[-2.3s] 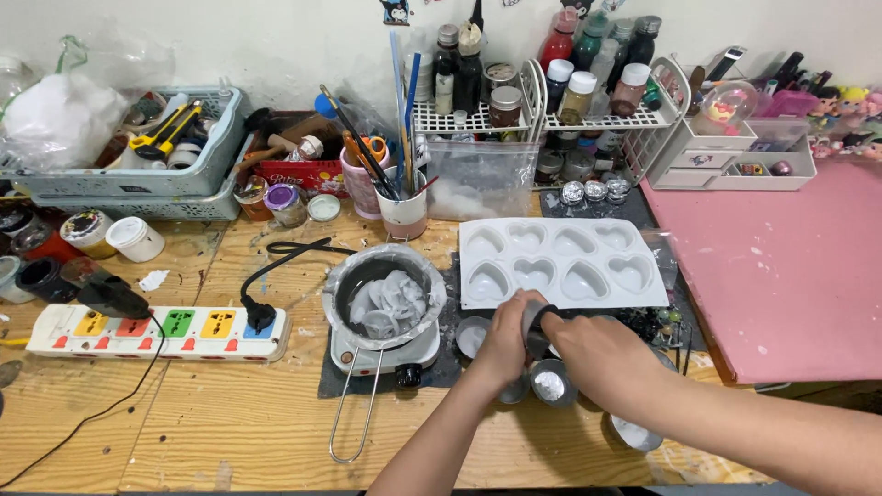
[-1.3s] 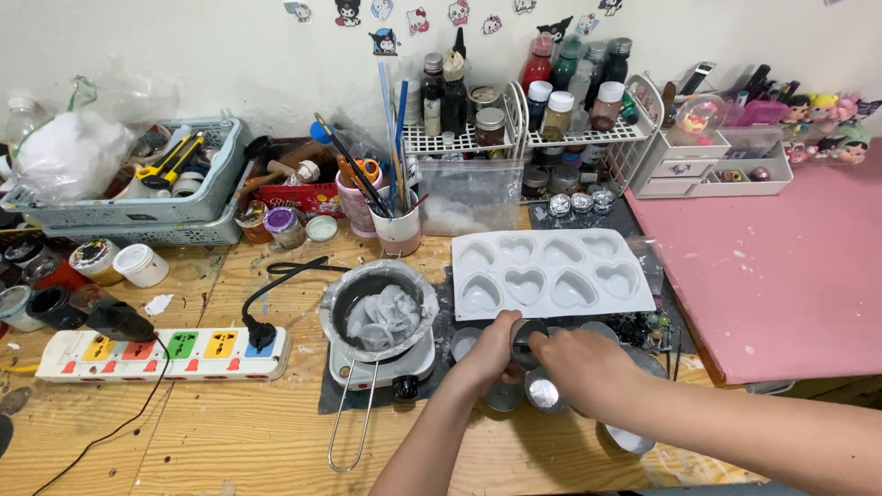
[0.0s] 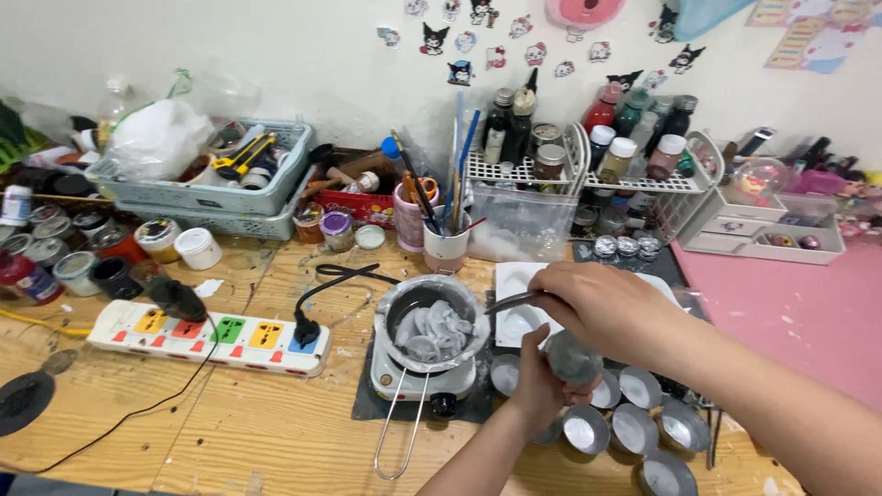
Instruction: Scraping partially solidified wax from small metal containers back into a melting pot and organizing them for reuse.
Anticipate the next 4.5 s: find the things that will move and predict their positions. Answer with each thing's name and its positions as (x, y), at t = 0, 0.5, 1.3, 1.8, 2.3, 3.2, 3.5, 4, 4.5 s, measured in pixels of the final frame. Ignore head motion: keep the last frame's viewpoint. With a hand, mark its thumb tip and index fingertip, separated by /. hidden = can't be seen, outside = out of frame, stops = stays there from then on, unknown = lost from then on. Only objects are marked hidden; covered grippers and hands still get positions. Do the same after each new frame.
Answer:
metal spoon: (521, 299) (602, 355) (576, 353) (575, 357) (538, 333) (471, 289) (550, 296) (570, 350) (645, 377)
small round metal cup: (572, 358) (578, 357) (570, 354) (568, 356) (576, 371) (574, 364) (563, 343) (565, 353) (555, 344)
left hand: (544, 323)/(589, 357) (544, 318)/(593, 349) (530, 342)/(567, 330) (541, 325)/(576, 340) (559, 335)/(582, 362) (536, 326)/(564, 362) (535, 324)/(559, 365) (537, 331)/(564, 341) (520, 329)/(549, 358)
right hand: (539, 306)/(549, 298) (651, 381)/(641, 359) (613, 377)/(603, 361) (610, 374)/(600, 364) (609, 404)/(603, 391) (464, 309)/(493, 280) (562, 302)/(572, 293) (608, 371)/(602, 358) (586, 348)/(593, 378)

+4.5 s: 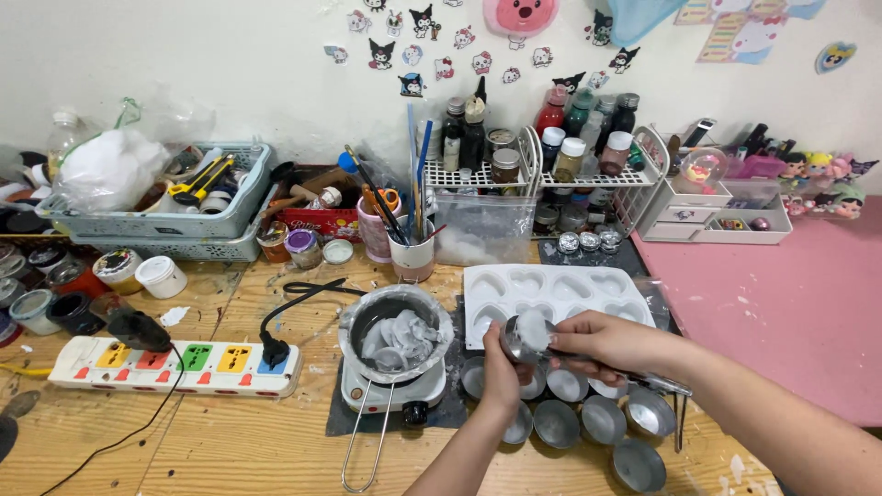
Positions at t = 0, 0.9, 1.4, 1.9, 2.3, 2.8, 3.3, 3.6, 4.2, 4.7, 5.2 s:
metal spoon: (606, 362) (511, 302) (617, 409) (653, 421) (599, 432) (579, 355) (420, 327) (421, 316) (408, 327) (426, 302) (427, 313)
small round metal cup: (525, 339) (534, 340) (586, 441) (593, 457) (587, 452) (579, 445) stops
left hand: (492, 327)/(521, 353) (508, 329)/(530, 315) (583, 481)/(575, 412) (597, 494)/(593, 428) (599, 430)/(606, 418) (538, 453)/(526, 410) (385, 441)/(329, 392) (395, 450)/(364, 399) (369, 440)/(347, 397) (343, 434)/(321, 394) (346, 434)/(322, 393)
right hand: (550, 339)/(559, 368) (519, 313)/(518, 300) (602, 431)/(601, 415) (651, 436)/(634, 425) (603, 449)/(581, 422) (641, 386)/(620, 377) (438, 346)/(434, 330) (429, 315)/(428, 303) (423, 347)/(424, 335) (442, 294)/(442, 295) (441, 311)/(434, 305)

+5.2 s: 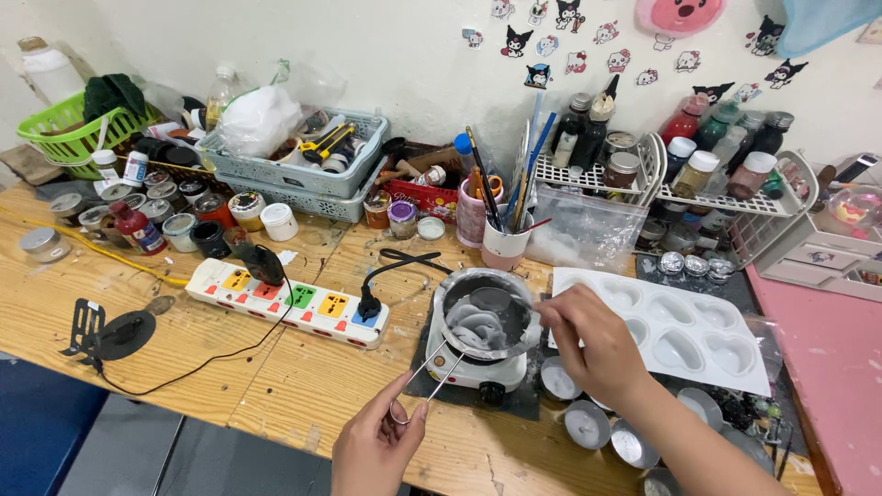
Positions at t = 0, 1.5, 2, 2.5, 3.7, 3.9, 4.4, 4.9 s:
metal spoon: (532, 314) (515, 332) (508, 317) (516, 312) (517, 308) (526, 307) (509, 321) (520, 317)
right hand: (547, 315)/(540, 307) (537, 350)/(538, 340) (524, 331)/(527, 327) (530, 318)/(533, 312) (522, 325)/(527, 317) (541, 300)/(542, 305) (523, 342)/(527, 334) (538, 338)/(541, 329)

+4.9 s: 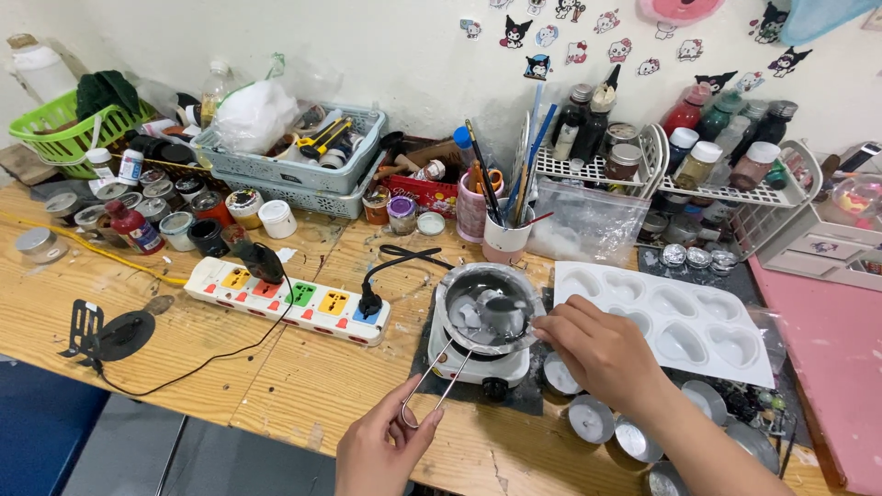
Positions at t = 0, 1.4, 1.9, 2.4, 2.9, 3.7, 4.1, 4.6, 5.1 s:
metal spoon: (521, 313) (569, 317) (570, 340) (594, 354) (864, 460) (850, 453) (858, 462) (877, 469) (866, 467)
left hand: (438, 420)/(416, 373) (445, 426)/(423, 383) (455, 426)/(424, 384) (477, 422)/(448, 380) (633, 471)/(634, 445) (611, 448)/(608, 410) (609, 447)/(599, 401) (610, 447)/(600, 400) (615, 448)/(589, 387)
right hand: (540, 334)/(543, 324) (612, 347)/(605, 337) (621, 378)/(600, 357) (650, 401)/(627, 375) outside outside/(862, 484) outside/(873, 489) outside outside

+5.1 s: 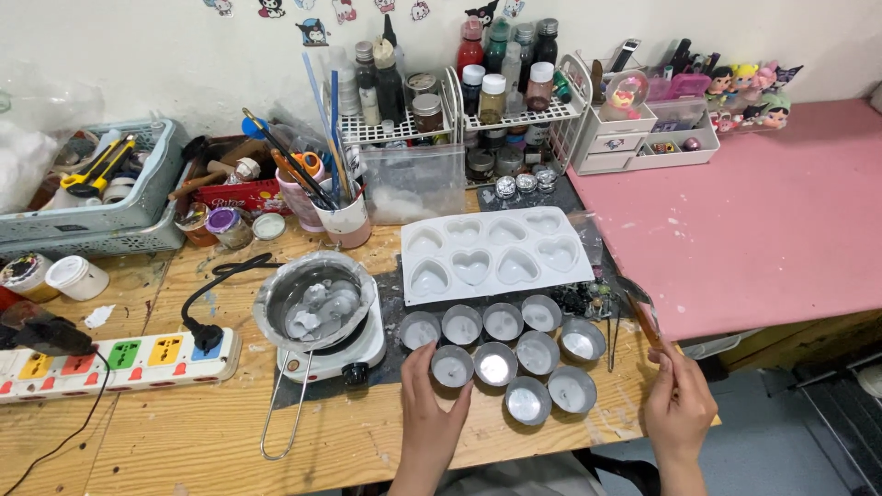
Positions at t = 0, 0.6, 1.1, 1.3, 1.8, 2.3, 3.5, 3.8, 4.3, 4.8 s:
metal spoon: (648, 320) (646, 321) (645, 319) (648, 325) (654, 270) (583, 319) (507, 310) (510, 314) (500, 310) (498, 312)
small round metal cup: (452, 366) (455, 371) (475, 355) (495, 318) (487, 303) (484, 303) (476, 316) (478, 319) (467, 308) (468, 308)
left hand: (470, 386)/(432, 343) (472, 393)/(433, 346) (489, 383)/(461, 327) (510, 347)/(490, 284) (502, 328)/(487, 272) (500, 326)/(475, 269) (498, 327)/(474, 289) (498, 331)/(477, 292) (501, 320)/(466, 287) (497, 316)/(462, 284)
right hand: (666, 358)/(664, 337) (664, 354)/(661, 334) (666, 354)/(661, 336) (670, 356)/(666, 336) (660, 329)/(651, 309) (590, 340)/(579, 338) (555, 340)/(532, 309) (555, 340)/(547, 327) (535, 330)/(526, 319) (548, 358)/(522, 314)

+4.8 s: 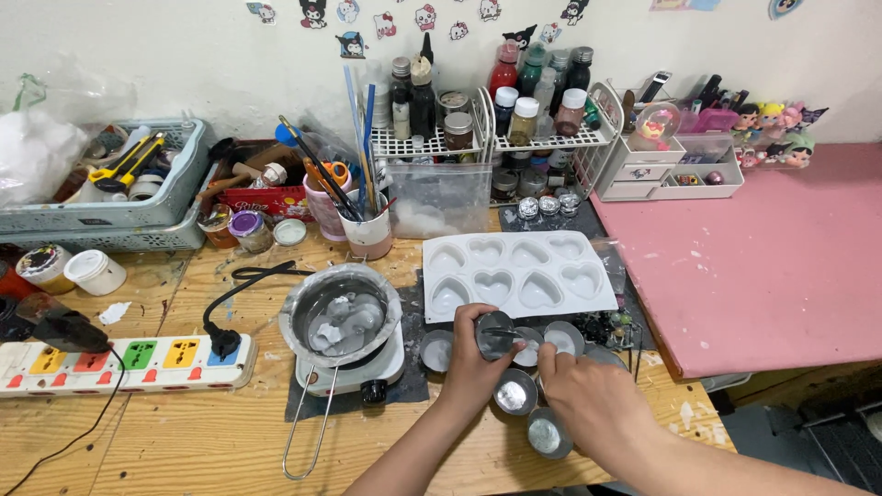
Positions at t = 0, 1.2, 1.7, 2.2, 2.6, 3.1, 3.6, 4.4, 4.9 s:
left hand: (525, 344)/(490, 309) (528, 350)/(495, 311) (526, 345)/(488, 307) (518, 337)/(481, 304) (521, 346)/(491, 310) (518, 355)/(500, 322) (518, 364)/(504, 323) (501, 360)/(494, 319) (507, 345)/(479, 301)
right hand: (578, 393)/(552, 345) (574, 380)/(559, 352) (584, 378)/(562, 339) (582, 376)/(554, 332) (581, 388)/(554, 345) (581, 373)/(567, 351) (580, 378)/(560, 347) (552, 360)/(556, 361) (551, 348)/(546, 370)

